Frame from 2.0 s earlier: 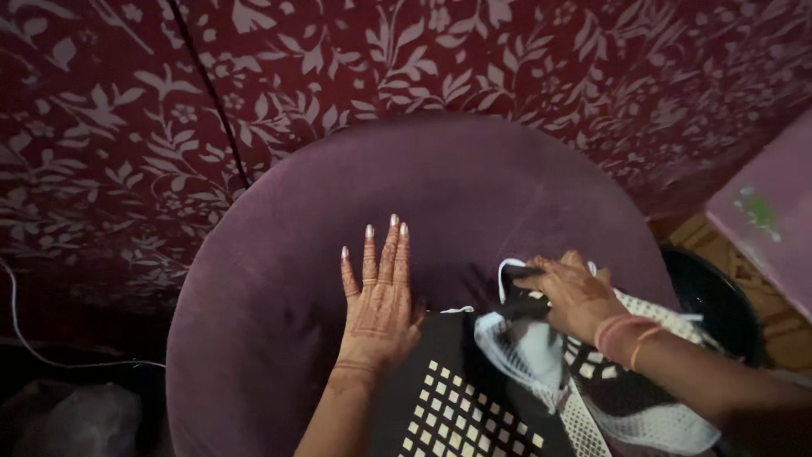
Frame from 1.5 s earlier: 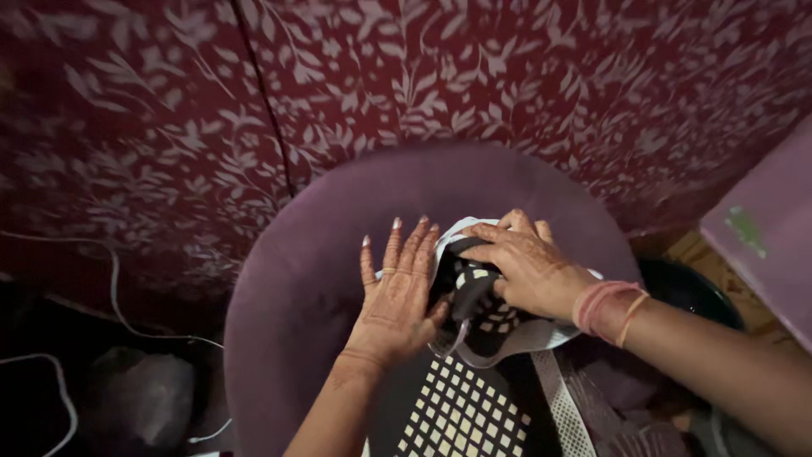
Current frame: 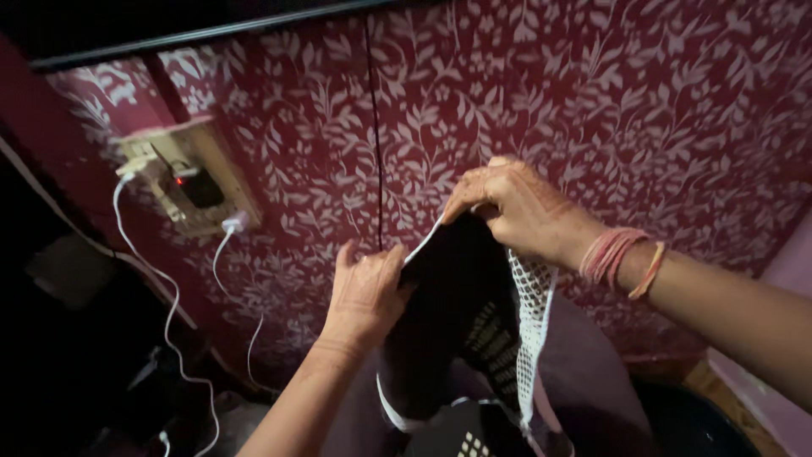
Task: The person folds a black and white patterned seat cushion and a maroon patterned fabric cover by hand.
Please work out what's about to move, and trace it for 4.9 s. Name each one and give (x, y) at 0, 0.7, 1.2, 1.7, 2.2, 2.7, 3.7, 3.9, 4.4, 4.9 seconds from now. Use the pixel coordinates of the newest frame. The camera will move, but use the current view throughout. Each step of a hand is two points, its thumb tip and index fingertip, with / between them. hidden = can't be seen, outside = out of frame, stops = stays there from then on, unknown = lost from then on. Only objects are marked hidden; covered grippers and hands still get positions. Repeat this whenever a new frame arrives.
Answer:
black cloth cover with white squares and lattice border: (476, 333) (391, 322) (378, 339) (350, 320) (366, 312) (393, 320) (435, 335) (442, 347) (446, 346) (457, 321)
left hand: (411, 284)/(403, 248) (328, 261)/(318, 239) (291, 244)/(292, 232) (248, 205)/(249, 202) (249, 220)/(247, 202) (256, 208)/(247, 217) (326, 255)/(314, 256) (325, 254)/(320, 260) (345, 258)/(341, 245) (405, 280)/(383, 246)
right hand: (476, 217)/(444, 215) (397, 187)/(388, 169) (397, 219)/(403, 188) (430, 175)/(429, 163) (469, 170)/(462, 162) (531, 163)/(525, 152) (569, 252)/(567, 244) (575, 250)/(572, 241) (560, 248)/(560, 246) (557, 240)/(548, 234)

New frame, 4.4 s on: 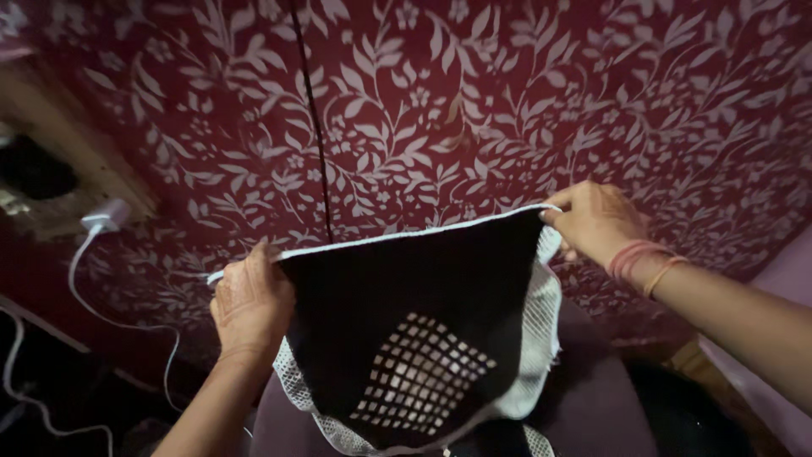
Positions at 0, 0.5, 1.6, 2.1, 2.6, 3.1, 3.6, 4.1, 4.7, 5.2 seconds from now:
black cloth cover with white squares and lattice border: (416, 355) (434, 312) (450, 315) (453, 309) (450, 304) (450, 303) (454, 288) (437, 283) (438, 286) (430, 291)
left hand: (274, 263)/(269, 246) (365, 273)/(333, 236) (395, 310)/(384, 255) (431, 278)/(390, 254) (427, 268)/(387, 243) (426, 266)/(386, 246) (421, 237)/(384, 227) (402, 225)/(368, 223) (401, 232)/(366, 233) (393, 236)/(361, 238)
right hand: (546, 211)/(546, 209) (541, 199)/(531, 193) (535, 288)/(540, 283) (507, 257)/(506, 248) (495, 250)/(497, 235) (504, 235)/(515, 230) (511, 210)/(517, 202) (494, 207)/(502, 202) (490, 214)/(508, 204) (484, 218)/(502, 205)

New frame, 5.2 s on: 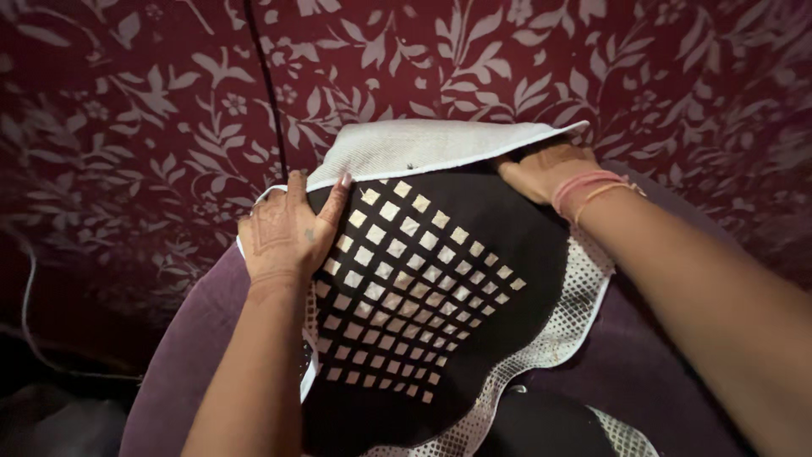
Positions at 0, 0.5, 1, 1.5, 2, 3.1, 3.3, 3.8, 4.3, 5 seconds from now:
black cloth cover with white squares and lattice border: (409, 264) (391, 263) (415, 250) (447, 262) (454, 279) (439, 283) (433, 279) (407, 287) (409, 298) (423, 288)
left hand: (347, 179)/(298, 180) (344, 180)/(297, 180) (358, 175)/(294, 135) (341, 175)/(299, 187) (323, 190)/(325, 180) (355, 190)/(330, 173) (366, 216)/(358, 184) (392, 253)/(355, 202) (415, 232)/(359, 202) (415, 233)/(363, 201)
right hand: (496, 151)/(523, 131) (499, 160)/(526, 138) (506, 159)/(522, 136) (498, 147)/(496, 140) (487, 145)/(515, 170) (468, 163)/(483, 185) (469, 187)/(478, 161) (488, 242)/(489, 197) (486, 244)/(489, 202) (558, 191)/(501, 169)

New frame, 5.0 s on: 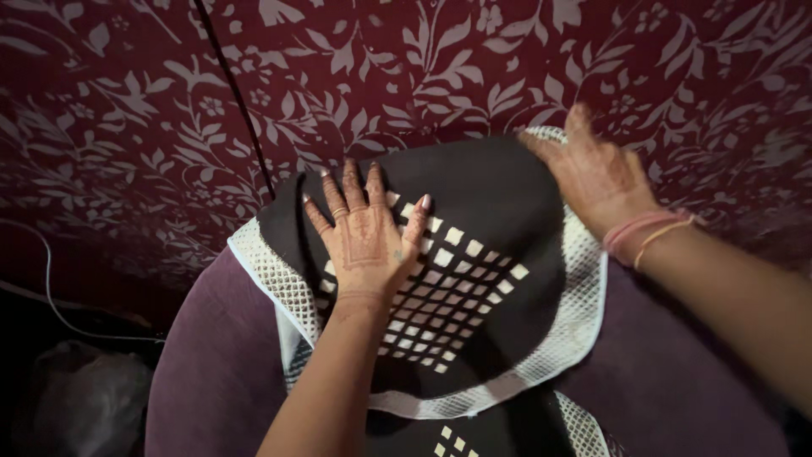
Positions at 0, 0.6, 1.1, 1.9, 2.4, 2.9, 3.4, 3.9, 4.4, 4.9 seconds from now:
black cloth cover with white squares and lattice border: (429, 267) (443, 272) (439, 275) (429, 280) (448, 275) (462, 284) (295, 333) stops
left hand: (424, 200)/(369, 163) (424, 197)/(390, 163) (421, 197)/(387, 162) (344, 264)/(336, 206) (299, 246)/(300, 209) (300, 233)/(310, 199) (383, 225)/(376, 180) (377, 224)/(350, 174) (342, 219)/(315, 173) (376, 324)/(358, 272)
right hand: (587, 155)/(523, 129) (537, 172)/(525, 143) (547, 166)/(550, 186) (376, 259)/(372, 195) (369, 259)/(362, 195) (370, 258)/(365, 200) (396, 238)/(391, 190) (428, 224)/(456, 158) (474, 224)/(513, 173) (421, 350)/(438, 291)

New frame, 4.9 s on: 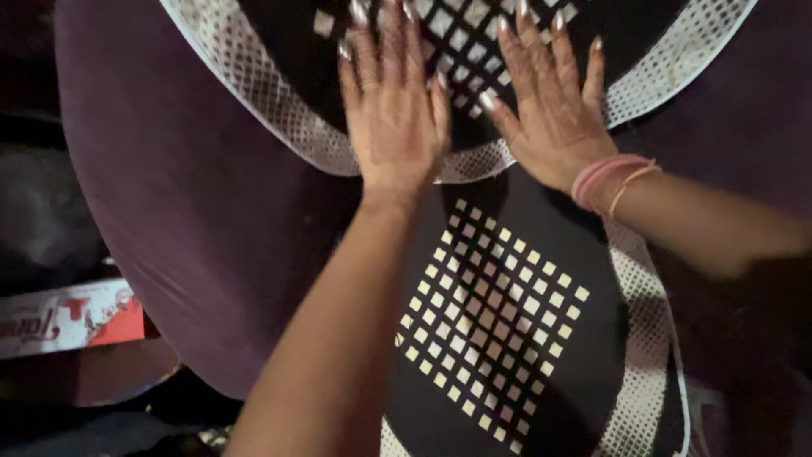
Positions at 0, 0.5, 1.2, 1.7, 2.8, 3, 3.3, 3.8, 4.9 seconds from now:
black cloth cover with white squares and lattice border: (492, 324) (492, 324) (492, 324) (492, 324) (492, 324) (447, 220) (449, 238) (452, 266) (447, 263)
left hand: (440, 78)/(407, 12) (481, 198)/(468, 156) (472, 187)/(442, 160) (477, 214)/(446, 179) (487, 239)/(483, 202) (489, 246)/(484, 206) (478, 259)/(473, 218) (446, 277)/(435, 233) (435, 263)/(421, 200)
right hand: (490, 103)/(506, 25) (497, 187)/(485, 143) (477, 196)/(464, 160) (487, 206)/(496, 156) (536, 164)/(573, 131) (537, 166)/(571, 134) (546, 206)/(549, 181) (489, 331)/(483, 296) (472, 244)/(450, 206)

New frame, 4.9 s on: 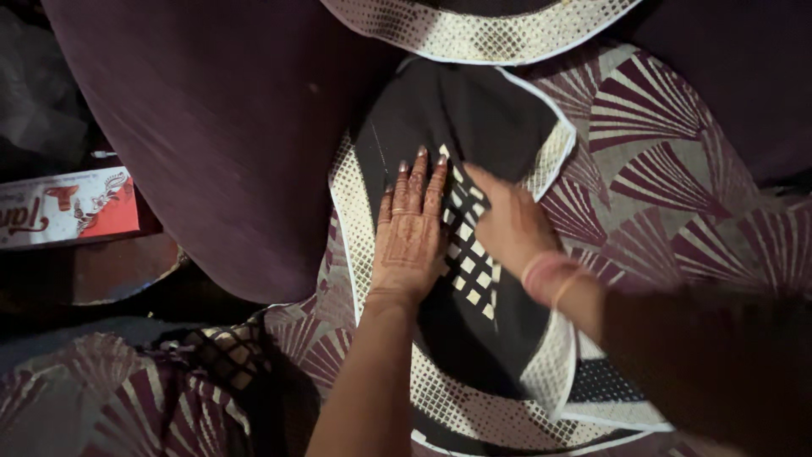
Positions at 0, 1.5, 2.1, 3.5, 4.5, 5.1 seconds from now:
black cloth cover with white squares and lattice border: (467, 248) (476, 330) (506, 351) (517, 316) (461, 353) (471, 274)
left hand: (447, 235)/(437, 161) (459, 336)/(439, 319) (439, 253)/(418, 208) (340, 265)/(321, 212) (336, 267)/(314, 211) (335, 265)/(310, 210)
right hand: (492, 216)/(469, 167) (511, 308)/(486, 269) (460, 306)/(443, 198) (495, 270)/(458, 252) (417, 411)/(364, 422) (438, 294)/(367, 270)

